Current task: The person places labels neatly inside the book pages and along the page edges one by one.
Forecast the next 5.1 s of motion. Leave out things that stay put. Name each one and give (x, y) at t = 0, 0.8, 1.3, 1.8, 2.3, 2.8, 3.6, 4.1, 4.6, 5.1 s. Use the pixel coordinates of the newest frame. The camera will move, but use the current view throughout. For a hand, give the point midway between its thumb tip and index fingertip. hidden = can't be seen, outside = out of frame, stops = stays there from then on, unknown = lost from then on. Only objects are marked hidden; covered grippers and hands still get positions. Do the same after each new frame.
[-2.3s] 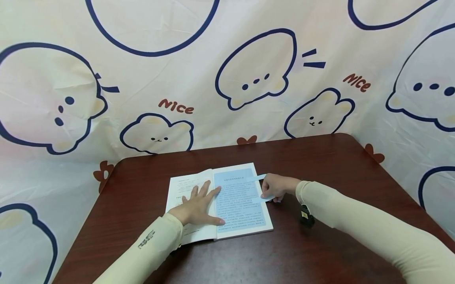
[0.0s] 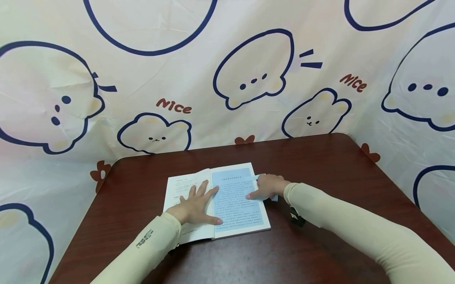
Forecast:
right hand: (248, 197) (251, 199) (253, 198) (258, 199) (260, 197) (261, 191) (272, 185) (273, 185) stops

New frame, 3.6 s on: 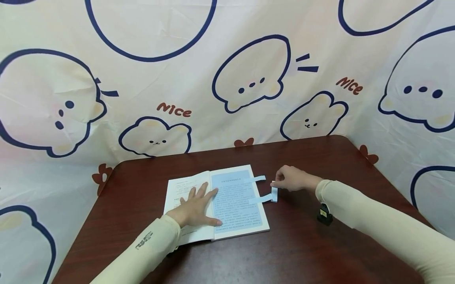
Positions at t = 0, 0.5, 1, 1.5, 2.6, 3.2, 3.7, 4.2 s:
right hand: (270, 187) (272, 187) (272, 188) (273, 189) (274, 190) (277, 191) (275, 193) (273, 196)

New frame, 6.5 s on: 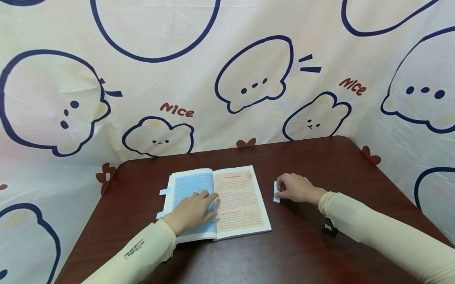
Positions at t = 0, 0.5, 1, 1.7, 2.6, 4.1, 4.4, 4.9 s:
left hand: (213, 206) (216, 202) (217, 202) (219, 206) (220, 208) stops

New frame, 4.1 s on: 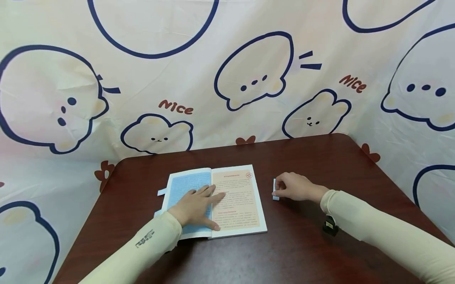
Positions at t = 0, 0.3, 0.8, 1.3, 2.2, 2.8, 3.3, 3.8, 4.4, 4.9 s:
pad of light blue sticky labels: (276, 189) (276, 189) (276, 189) (276, 189) (277, 190) (278, 192) (283, 201) stops

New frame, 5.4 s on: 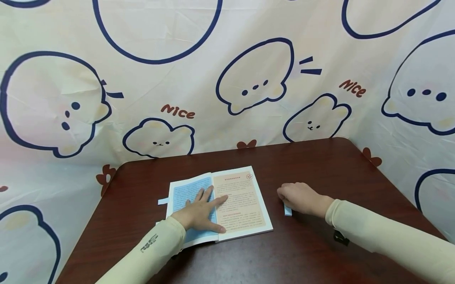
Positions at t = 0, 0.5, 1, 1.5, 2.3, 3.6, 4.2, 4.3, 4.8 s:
pad of light blue sticky labels: (287, 207) (288, 204) (290, 205) (291, 202) (290, 203) (293, 200) stops
right hand: (279, 201) (278, 198) (278, 194) (276, 196) (278, 194) (282, 192) stops

